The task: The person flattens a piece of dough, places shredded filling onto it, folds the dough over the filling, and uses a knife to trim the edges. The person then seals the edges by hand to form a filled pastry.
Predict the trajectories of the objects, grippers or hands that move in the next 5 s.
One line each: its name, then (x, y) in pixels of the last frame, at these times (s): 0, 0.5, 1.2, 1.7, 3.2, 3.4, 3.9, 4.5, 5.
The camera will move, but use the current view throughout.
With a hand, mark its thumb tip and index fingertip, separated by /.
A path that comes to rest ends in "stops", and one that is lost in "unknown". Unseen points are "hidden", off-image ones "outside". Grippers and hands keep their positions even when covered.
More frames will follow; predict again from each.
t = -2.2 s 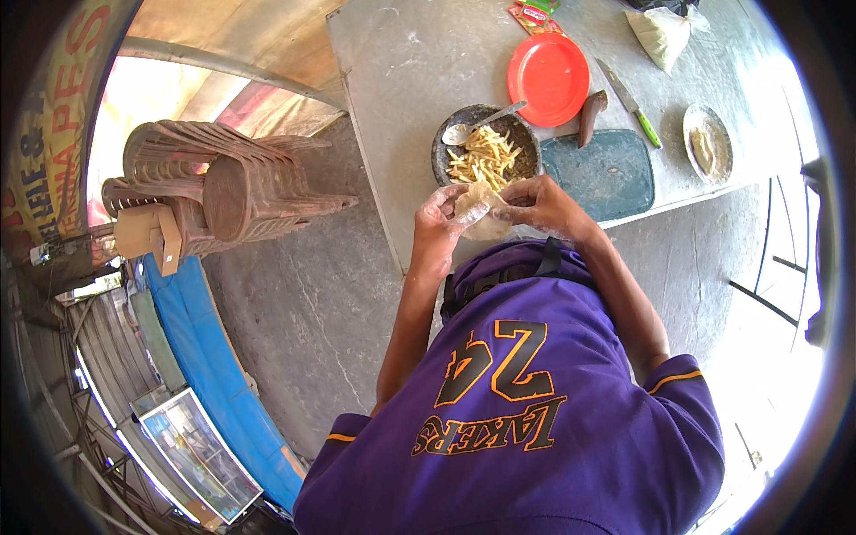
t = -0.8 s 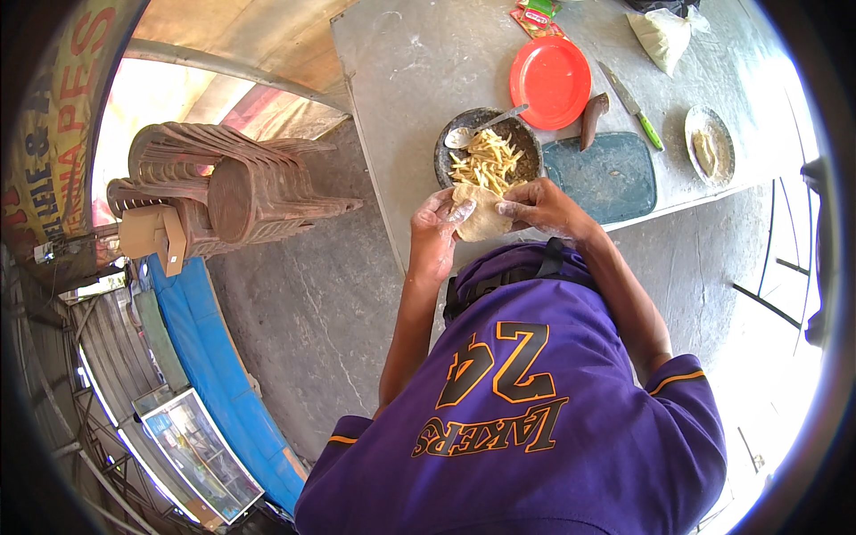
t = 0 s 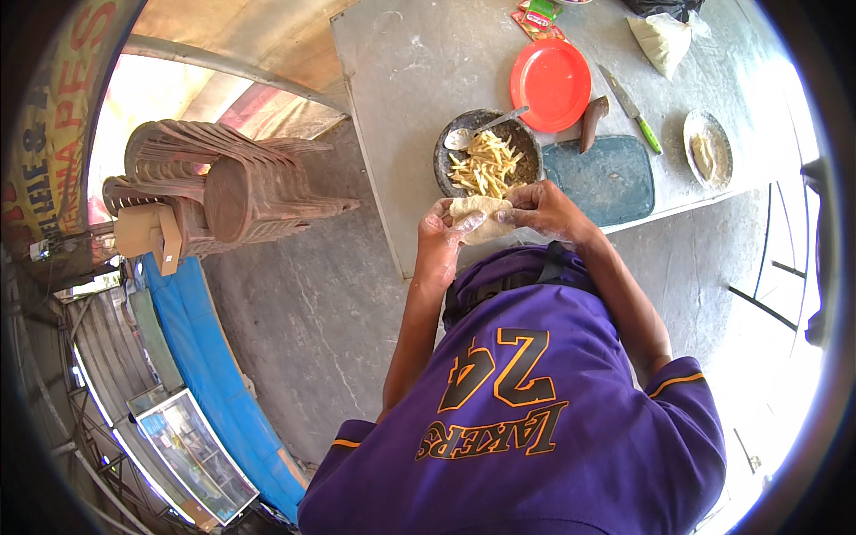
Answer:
flat round piece of dough: (481, 218) (475, 206) (432, 193) (435, 194) hidden hidden hidden (479, 159) (482, 167)
left hand: (476, 214)/(467, 198) (445, 194)/(461, 182) (397, 159)/(457, 124) (406, 160)/(459, 135) (418, 168)/(447, 138) (526, 166)/(483, 114) (404, 151)/(428, 108) (449, 141)/(443, 101) (379, 160)/(413, 121)
right hand: (500, 217)/(505, 221) (491, 209)/(485, 192) (472, 178)/(474, 134) (433, 241)/(433, 165) (521, 119)/(466, 121) (504, 129)/(452, 123) (477, 137)/(456, 112) (486, 127)/(444, 133) (460, 156)/(430, 121)

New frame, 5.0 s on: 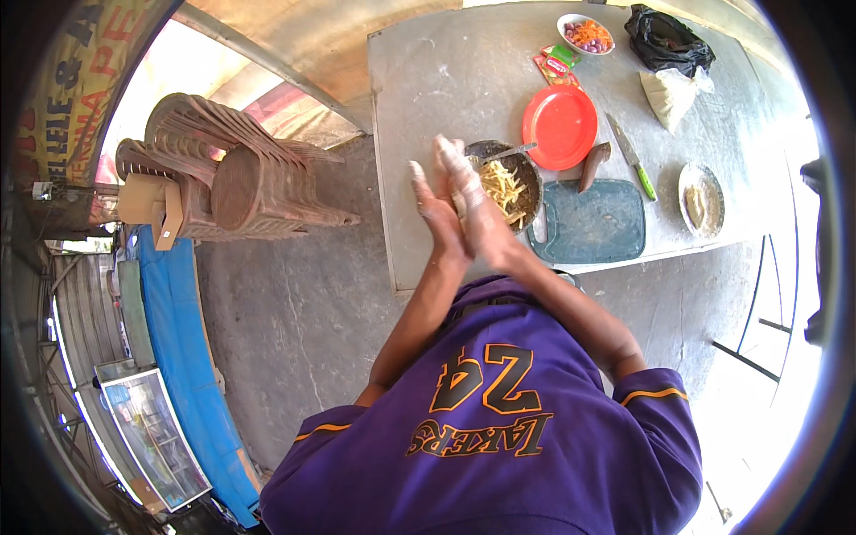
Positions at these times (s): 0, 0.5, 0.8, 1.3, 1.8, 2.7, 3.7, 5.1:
flat round piece of dough: (489, 188) (491, 195) (491, 200) (449, 217) (485, 193) (461, 208) (438, 213) (446, 219)
metal spoon: (500, 155) (500, 155) (500, 155) (500, 155) (500, 155) (500, 155) (510, 162) (538, 188)
left hand: (398, 166)/(433, 139) (419, 166)/(437, 126) (462, 166)/(448, 110) (400, 187)/(436, 156) (394, 176)/(418, 150) (410, 173)/(445, 167) (418, 187)/(445, 172) (422, 189)/(458, 182)
right hand: (473, 171)/(449, 140) (494, 142)/(456, 143) (499, 138)/(436, 140) (463, 161)/(452, 152) (501, 162)/(465, 149) (501, 180)/(456, 184) (540, 166)/(536, 160) (561, 200)/(556, 201)

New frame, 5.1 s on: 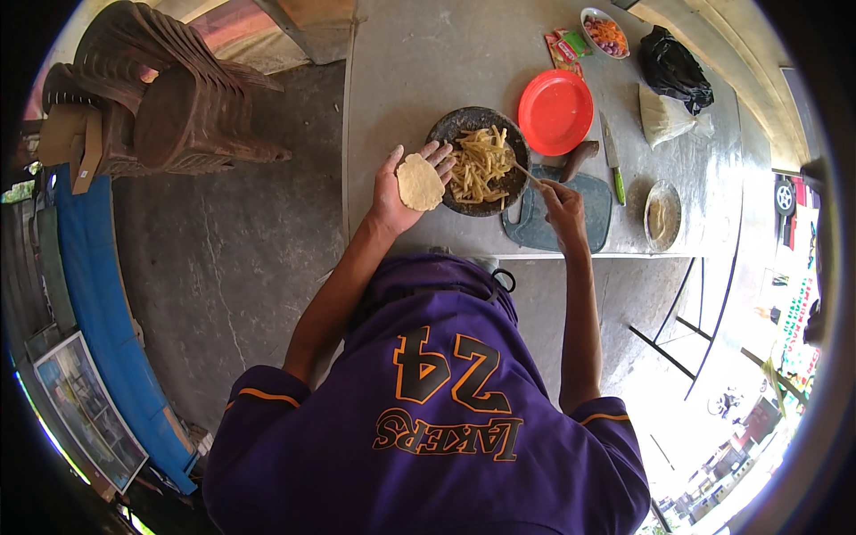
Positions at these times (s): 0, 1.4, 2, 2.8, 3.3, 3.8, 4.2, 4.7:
flat round piece of dough: (419, 182) (456, 135) (451, 142) (457, 147) (459, 162) (472, 177) (475, 179) (483, 180)
portion of shredded yellow filling: (484, 158) (457, 134) (450, 143) (451, 156) (447, 183) (462, 195) (468, 196) (483, 194)
left hand: (399, 144)/(438, 142) (430, 98)/(470, 90) (408, 103)/(460, 94) (408, 110)/(466, 97) (411, 122)/(474, 113) (431, 133)/(491, 131) (433, 134)/(495, 133) (441, 135)/(502, 134)
right hand: (543, 186)/(534, 184) (548, 197)/(549, 181) (512, 180)/(516, 166) (474, 185)/(481, 169) (475, 185)/(483, 167) (473, 193)/(476, 168) (480, 195)/(488, 174) (492, 192)/(500, 172)

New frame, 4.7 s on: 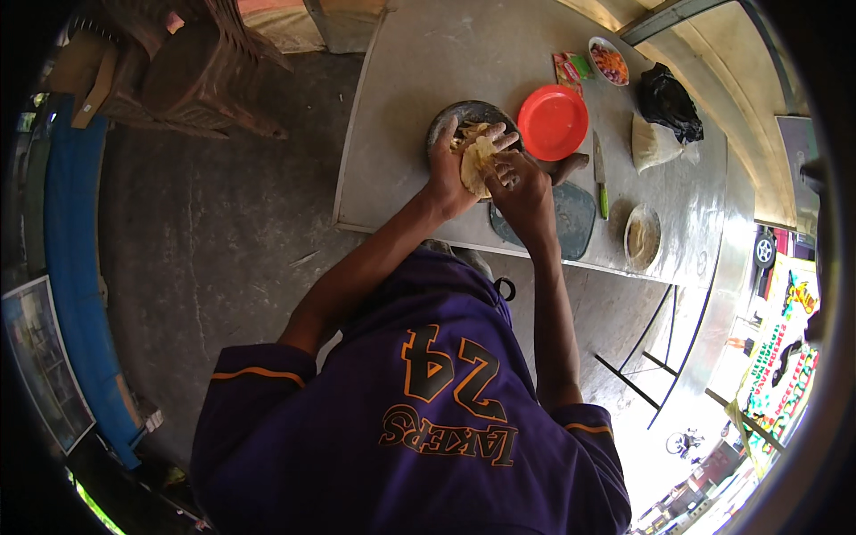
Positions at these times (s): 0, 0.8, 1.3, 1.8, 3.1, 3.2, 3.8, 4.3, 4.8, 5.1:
flat round piece of dough: (480, 165) (478, 159) (490, 145) (485, 149) (467, 159) (464, 157) (416, 165) (424, 156) (433, 145) (439, 146)
portion of shredded yellow filling: (486, 160) (484, 155) (497, 139) (491, 145) (472, 152) (469, 152) (418, 163) (426, 154) (436, 142) (440, 144)
left hand: (448, 116)/(504, 126) (436, 114)/(494, 113) (446, 103)/(502, 98) (437, 108)/(494, 100) (424, 115)/(479, 111) (421, 116)/(475, 111) (385, 136)/(428, 126) (396, 122)/(438, 129) (402, 112)/(443, 122) (408, 109)/(444, 123)
right hand: (489, 174)/(498, 157) (508, 176)/(513, 163) (504, 169)/(512, 161) (500, 177)/(510, 169) (501, 167)/(507, 151) (504, 166)/(511, 151) (498, 192)/(512, 182) (508, 191)/(505, 185) (504, 189)/(502, 183) (521, 195)/(519, 187)

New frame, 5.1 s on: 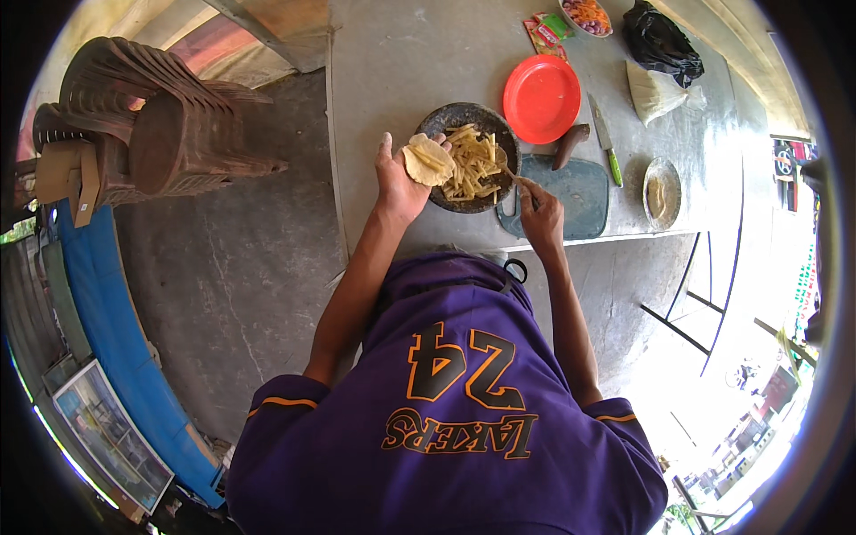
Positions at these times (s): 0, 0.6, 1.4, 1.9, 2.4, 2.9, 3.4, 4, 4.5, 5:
flat round piece of dough: (428, 160) (432, 160) (437, 165) (435, 163) (442, 156) (454, 145) (447, 145) (450, 162) (445, 157) (441, 154)
metal spoon: (506, 169) (501, 176) (495, 172) (492, 177) (489, 171) (485, 158) (509, 156) hidden hidden (474, 139)
portion of shredded yellow filling: (428, 158) (433, 157) (440, 162) (437, 159) (448, 145) (456, 135) (450, 136) (453, 151) stops
left hand: (384, 134)/(427, 133) (388, 133)/(434, 133) (395, 134)/(442, 136) (389, 134)/(440, 132) (411, 120)/(455, 121) (431, 118)/(459, 114) (409, 114)/(453, 111) (403, 128)/(461, 126) (394, 126)/(456, 122) (387, 127)/(449, 121)
right hand: (525, 189)/(522, 179) (518, 189)/(514, 181) (510, 181)/(504, 174) (506, 183)/(497, 181) (509, 194)/(506, 174) (506, 204)/(502, 176) (523, 179)/(520, 171) (459, 165)/(460, 146) (465, 157)/(471, 142) (471, 167)/(473, 151)

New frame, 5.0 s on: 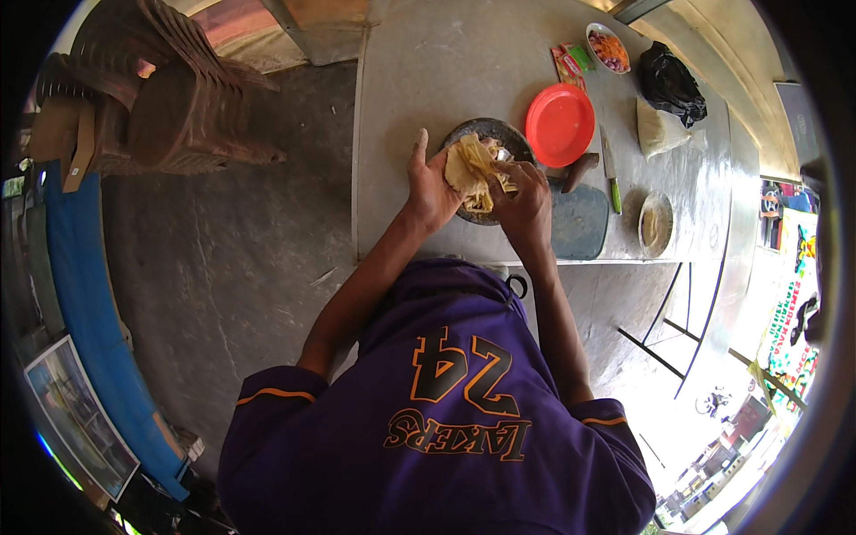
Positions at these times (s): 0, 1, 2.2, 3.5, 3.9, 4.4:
flat round piece of dough: (467, 165) (447, 183) (476, 187) (509, 161) (520, 166) (522, 179)
metal spoon: (502, 155) (512, 178) (518, 170) hidden hidden hidden
portion of shredded yellow filling: (476, 158) (451, 182) (475, 181) (510, 159) (521, 165) (524, 175)
left hand: (419, 131)/(477, 134) (444, 167)/(449, 152) (450, 149)/(481, 150) (511, 180)/(515, 138) (528, 190)/(531, 144) (534, 201)/(533, 150)
right hand: (495, 181)/(499, 166) (514, 213)/(524, 195) (502, 194)/(493, 192) (528, 188)/(532, 174) (542, 197)/(545, 182) (549, 204)/(565, 175)

